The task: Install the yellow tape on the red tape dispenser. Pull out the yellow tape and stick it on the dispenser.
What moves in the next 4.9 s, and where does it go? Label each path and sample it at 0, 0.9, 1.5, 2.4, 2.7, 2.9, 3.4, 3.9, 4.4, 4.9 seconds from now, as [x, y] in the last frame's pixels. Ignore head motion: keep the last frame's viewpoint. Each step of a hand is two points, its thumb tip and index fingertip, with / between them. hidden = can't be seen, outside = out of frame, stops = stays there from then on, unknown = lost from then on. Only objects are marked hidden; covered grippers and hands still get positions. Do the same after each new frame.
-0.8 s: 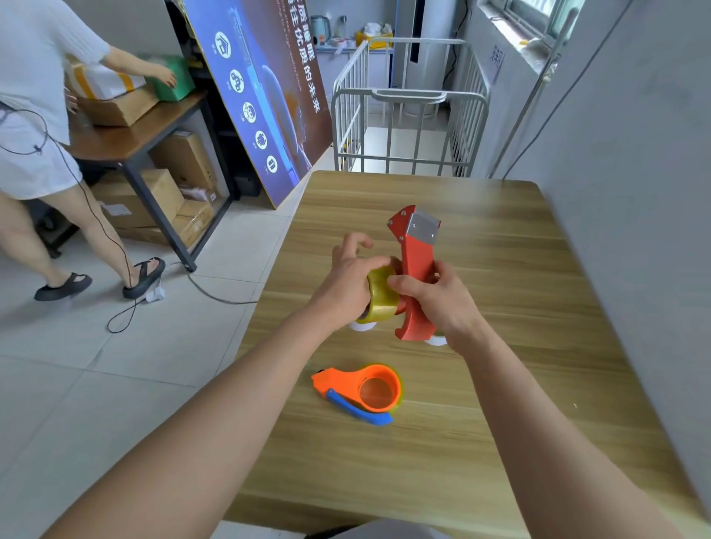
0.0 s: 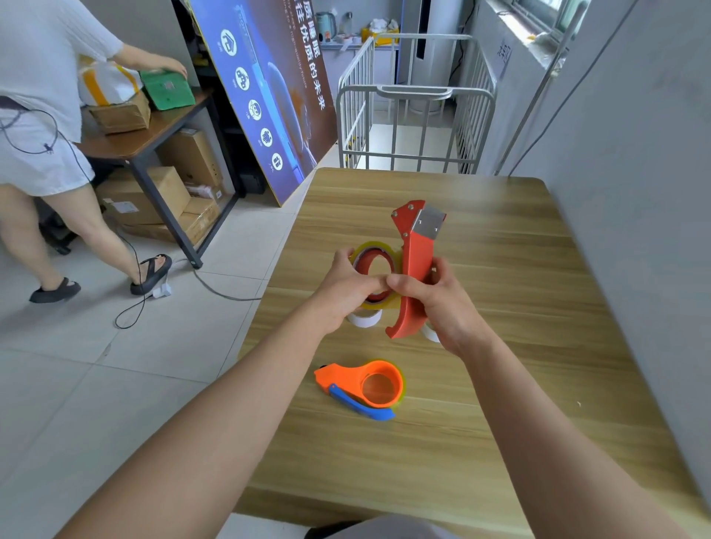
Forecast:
red tape dispenser: [416, 267] [391, 312] [383, 324] [382, 330] [389, 332] [394, 335] [413, 342] [414, 347] [409, 346] [404, 344]
yellow tape roll: [375, 275] [377, 283] [370, 296] [370, 304] [377, 322] [382, 334] [396, 367] [399, 375] [398, 379] hidden
left hand: [401, 279]/[362, 249] [378, 265]/[378, 267] [369, 282]/[371, 283] [369, 289]/[371, 289] [361, 265]/[364, 266] [358, 265]/[362, 264] [344, 237]/[353, 241] [326, 227]/[336, 228] [324, 220]/[331, 220] [351, 212]/[361, 212]
right hand: [386, 279]/[403, 261] [382, 348]/[371, 310] [383, 361]/[374, 320] [388, 367]/[375, 328] [391, 361]/[380, 326] [392, 359]/[392, 340] [400, 346]/[399, 340] [403, 351]/[394, 346] [391, 342]/[393, 347] [391, 347]/[386, 343]

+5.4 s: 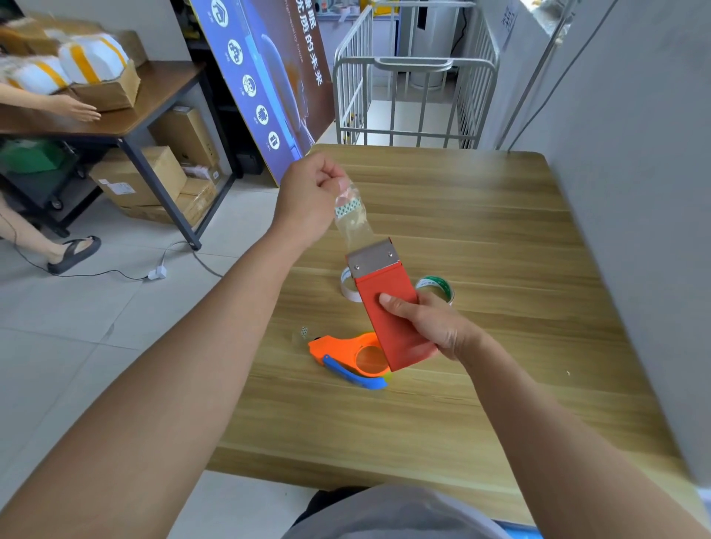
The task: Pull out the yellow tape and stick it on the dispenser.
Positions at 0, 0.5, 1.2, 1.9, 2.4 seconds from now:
red tape dispenser: [391, 303] [401, 292] [432, 294] [475, 340] [471, 358]
left hand: [334, 182]/[346, 183] [394, 245]/[397, 232] [408, 296]/[427, 281] [450, 363]/[462, 350] [453, 399]/[455, 375]
right hand: [376, 295]/[376, 307] [384, 274]/[388, 291] [427, 313]/[419, 296] [468, 360]/[483, 344] [472, 387]/[479, 363]

